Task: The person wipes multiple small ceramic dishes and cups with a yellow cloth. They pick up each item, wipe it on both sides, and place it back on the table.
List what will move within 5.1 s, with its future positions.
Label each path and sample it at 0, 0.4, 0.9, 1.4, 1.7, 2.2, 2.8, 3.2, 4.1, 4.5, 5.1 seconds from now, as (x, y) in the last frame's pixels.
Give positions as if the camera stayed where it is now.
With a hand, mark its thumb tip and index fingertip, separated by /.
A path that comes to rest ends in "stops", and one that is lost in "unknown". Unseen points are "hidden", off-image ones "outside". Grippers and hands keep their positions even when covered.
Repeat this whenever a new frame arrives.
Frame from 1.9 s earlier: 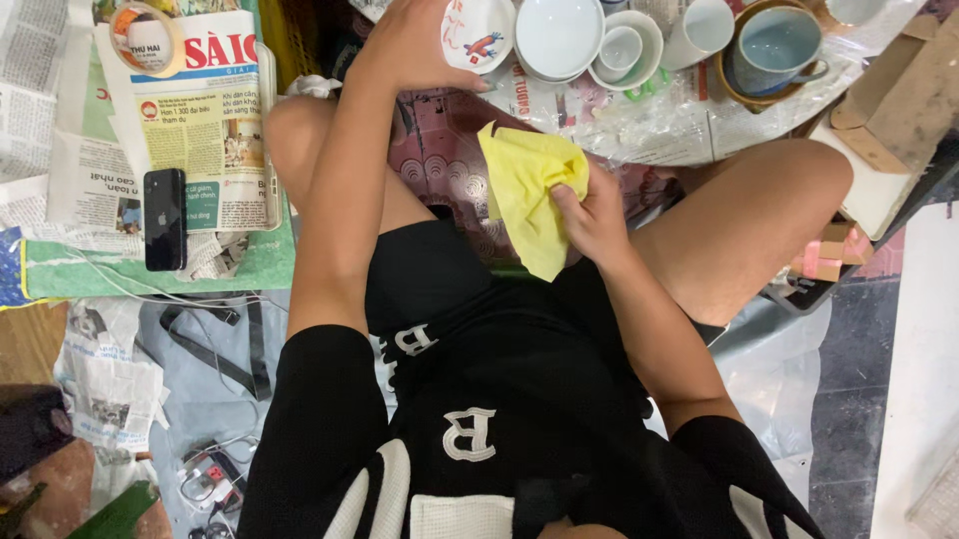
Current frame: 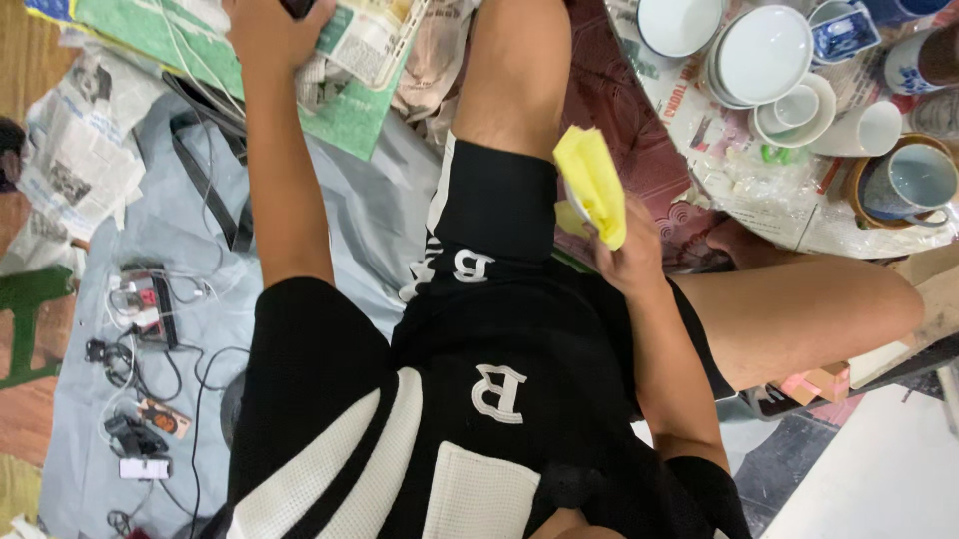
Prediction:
yellow cloth: (593, 183) (596, 182) (583, 180) (624, 159) (742, 167) (742, 150) (668, 167) (675, 138) (693, 169) (701, 174) (679, 176)
small white dish with fish design: (574, 198) (578, 195) (569, 196) (603, 177) (711, 167) (697, 165) (675, 125) (641, 134) (696, 143) stops
black smartphone: hidden outside (257, 8) outside stops
right hand: (591, 221)/(593, 207) (590, 222)/(595, 204) (586, 224)/(589, 208) (613, 204)/(622, 188) (694, 198)/(706, 185) (674, 204)/(696, 177) (655, 192)/(663, 178) (678, 190)/(674, 158) (674, 191)/(687, 187) (677, 193)/(692, 185) (665, 195)/(678, 180)

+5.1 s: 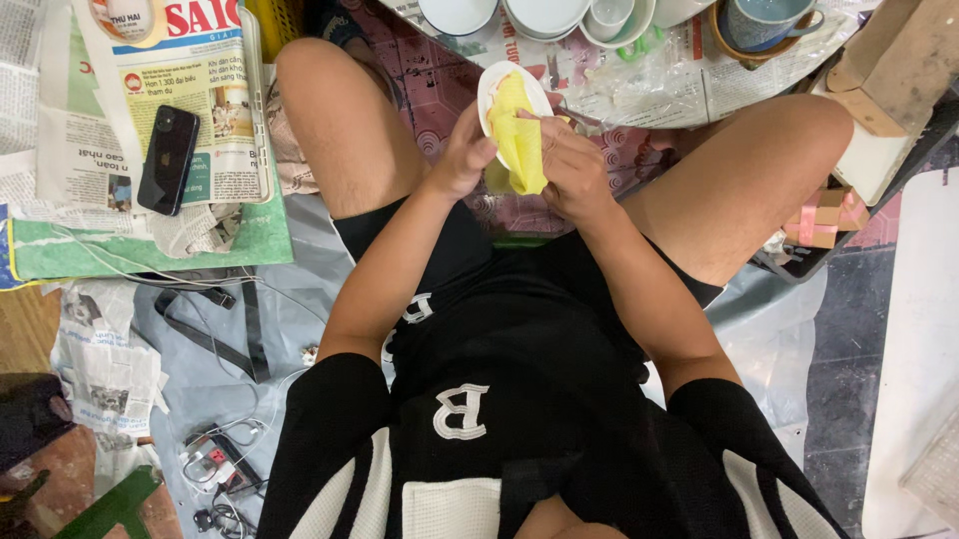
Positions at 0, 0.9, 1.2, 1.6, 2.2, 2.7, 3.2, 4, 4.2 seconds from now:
yellow cloth: (515, 138) (515, 138) (519, 137) (555, 120) (533, 71) (471, 140) (476, 124) (575, 106) (564, 79)
small white dish with fish design: (511, 102) (509, 99) (513, 98) (497, 100) (526, 129) (482, 78) (457, 76) (519, 103) (527, 130)
left hand: (493, 143)/(536, 77) (473, 116)/(532, 73) (512, 149)/(516, 44) (463, 116)/(504, 39) (527, 135)/(546, 88) (430, 104)/(504, 56) (386, 87)/(472, 44) (504, 98)/(499, 64) (516, 117)/(509, 69)
right hand: (518, 159)/(514, 142) (521, 160)/(516, 139) (523, 155)/(519, 141) (560, 125)/(556, 107) (541, 143)/(534, 96) (492, 185)/(465, 157) (499, 160)/(475, 149) (625, 133)/(582, 76) (628, 143)/(557, 99)

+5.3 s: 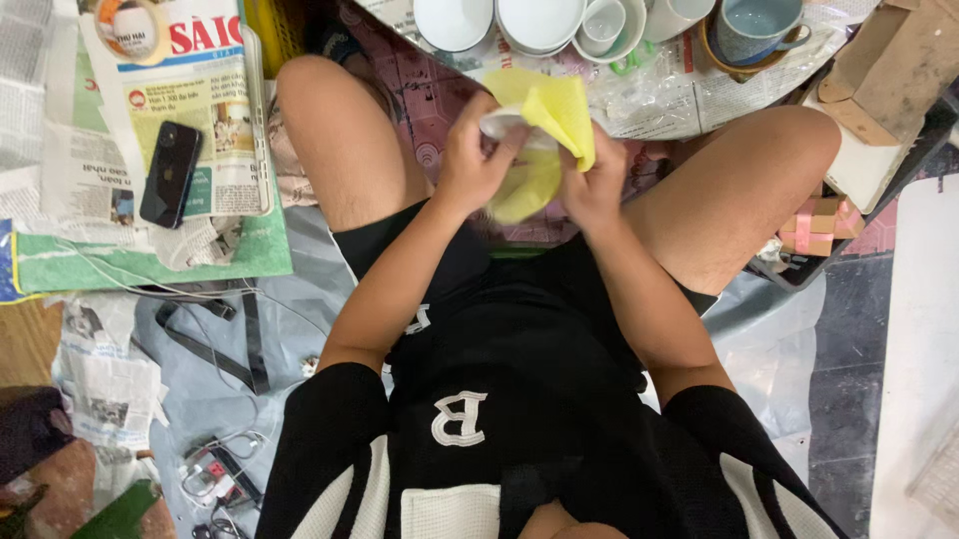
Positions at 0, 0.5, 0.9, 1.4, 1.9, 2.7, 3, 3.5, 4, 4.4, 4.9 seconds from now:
yellow cloth: (547, 123) (549, 148) (551, 144) (484, 183) (494, 165) (493, 183) (491, 180) (496, 179) (546, 136) (577, 164) (589, 140)
small white dish with fish design: (509, 129) (515, 160) (511, 153) (417, 16) outside hidden hidden hidden hidden hidden hidden
small white dish with blue rim: (453, 16) (453, 16) (453, 16) (453, 16) (453, 16) (453, 16) (453, 16) outside (450, 7) (488, 155) (199, 163)
left hand: (522, 127)/(509, 115) (521, 152)/(521, 153) (509, 149)/(520, 144) (401, 22)/(433, 34) outside outside unknown
right hand: (558, 137)/(554, 116) (557, 137)/(558, 120) (555, 180)/(543, 150) (517, 183)/(503, 156) (531, 163)/(517, 140) (523, 183)/(507, 168) (521, 180)/(507, 163) (527, 173)/(516, 152) (585, 125)/(583, 89) (604, 134)/(585, 112) (628, 125)/(609, 105)

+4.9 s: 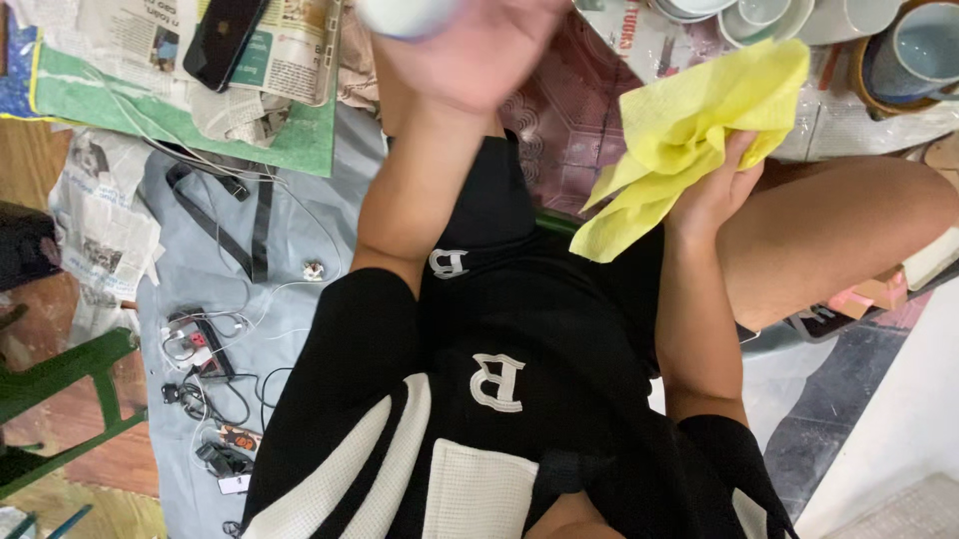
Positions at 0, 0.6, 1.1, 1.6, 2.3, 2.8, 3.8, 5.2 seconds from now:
yellow cloth: (692, 138) (652, 154) (652, 90) (597, 99) (633, 91) (602, 95) (600, 83) (644, 83)
small white dish with blue rim: (408, 10) (635, 54) (603, 56) (577, 57) (597, 120) (578, 58) hidden (628, 26)
left hand: (388, 1)/outside outside/(670, 5) (611, 105)/(637, 56) (525, 69)/(601, 31) (609, 101)/(632, 76) (540, 71)/(610, 67) (599, 109)/(632, 94) (603, 51)/(620, 38)
right hand: (745, 134)/(727, 105) (706, 109)/(700, 99) (617, 189)/(617, 110) (577, 176)/(590, 119) (582, 195)/(606, 100) (578, 165)/(578, 154) (588, 163)/(589, 111) (681, 114)/(703, 79)

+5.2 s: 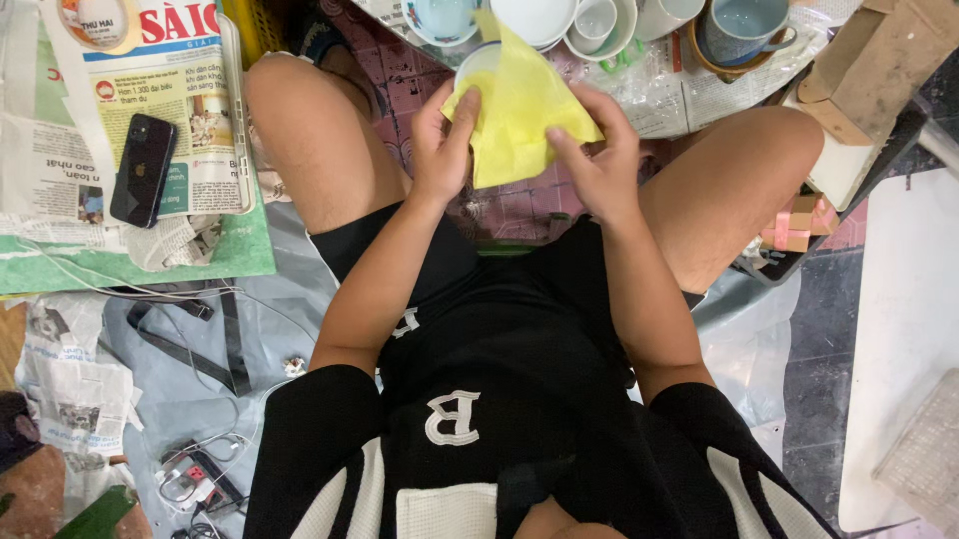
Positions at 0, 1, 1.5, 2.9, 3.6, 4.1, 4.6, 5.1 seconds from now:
yellow cloth: (518, 111) (504, 150) (513, 137) (485, 96) (527, 131) (538, 133) (549, 161) (539, 139)
small white dish with blue rim: (482, 72) hidden hidden hidden (540, 105) (544, 113) hidden hidden
left hand: (473, 95)/(487, 79) (526, 163)/(523, 132) (521, 145)/(517, 110) (463, 92)/(465, 79) (496, 127)/(508, 95) (500, 137)/(509, 102) (531, 168)/(538, 153) (524, 150)/(512, 145)
right hand: (558, 128)/(566, 94) (522, 179)/(509, 151) (546, 156)/(547, 90) (565, 122)/(570, 95) (572, 126)/(568, 90) (575, 125)/(578, 105) (565, 137)/(597, 113) (571, 111)/(582, 128)

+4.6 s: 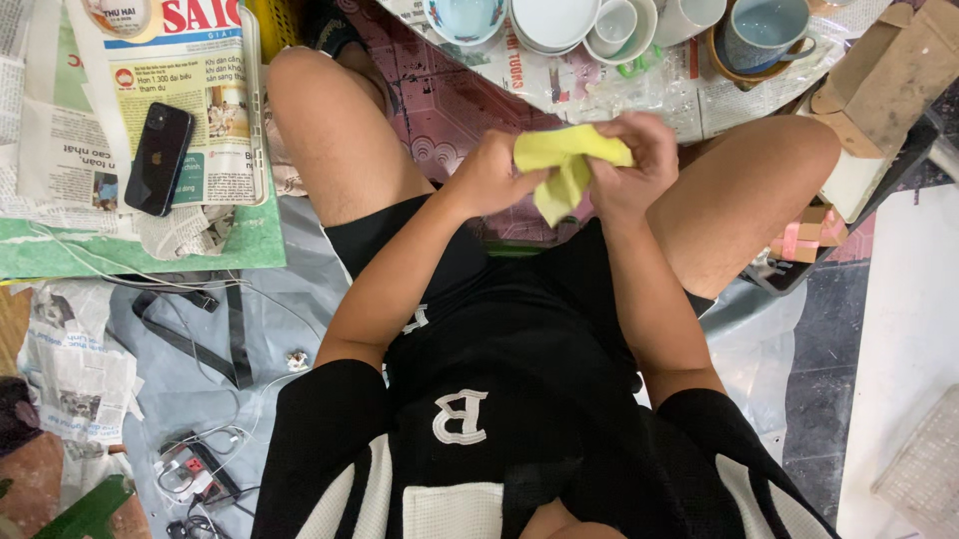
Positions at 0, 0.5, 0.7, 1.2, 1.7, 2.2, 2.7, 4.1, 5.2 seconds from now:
yellow cloth: (566, 162) (556, 140) (551, 132) (563, 140) (560, 150) (554, 143) (539, 162) (524, 136) (522, 108)
small white dish with blue rim: hidden hidden hidden (543, 118) (537, 127) hidden hidden (573, 88) hidden
left hand: (548, 168)/(555, 154) (540, 150)/(529, 145) (531, 140)/(515, 128) (538, 148)/(544, 138) (542, 155)/(539, 136) (547, 141)/(539, 86) (522, 100)/(525, 91) (515, 112)/(514, 88) (508, 90)/(494, 85)
right hand: (583, 138)/(618, 115) (590, 112)/(600, 130) (591, 111)/(594, 124) (585, 124)/(592, 105) (576, 131)/(591, 108) (573, 117)/(597, 115) (568, 125)/(586, 121) (541, 133)/(564, 86) (555, 134)/(556, 78)

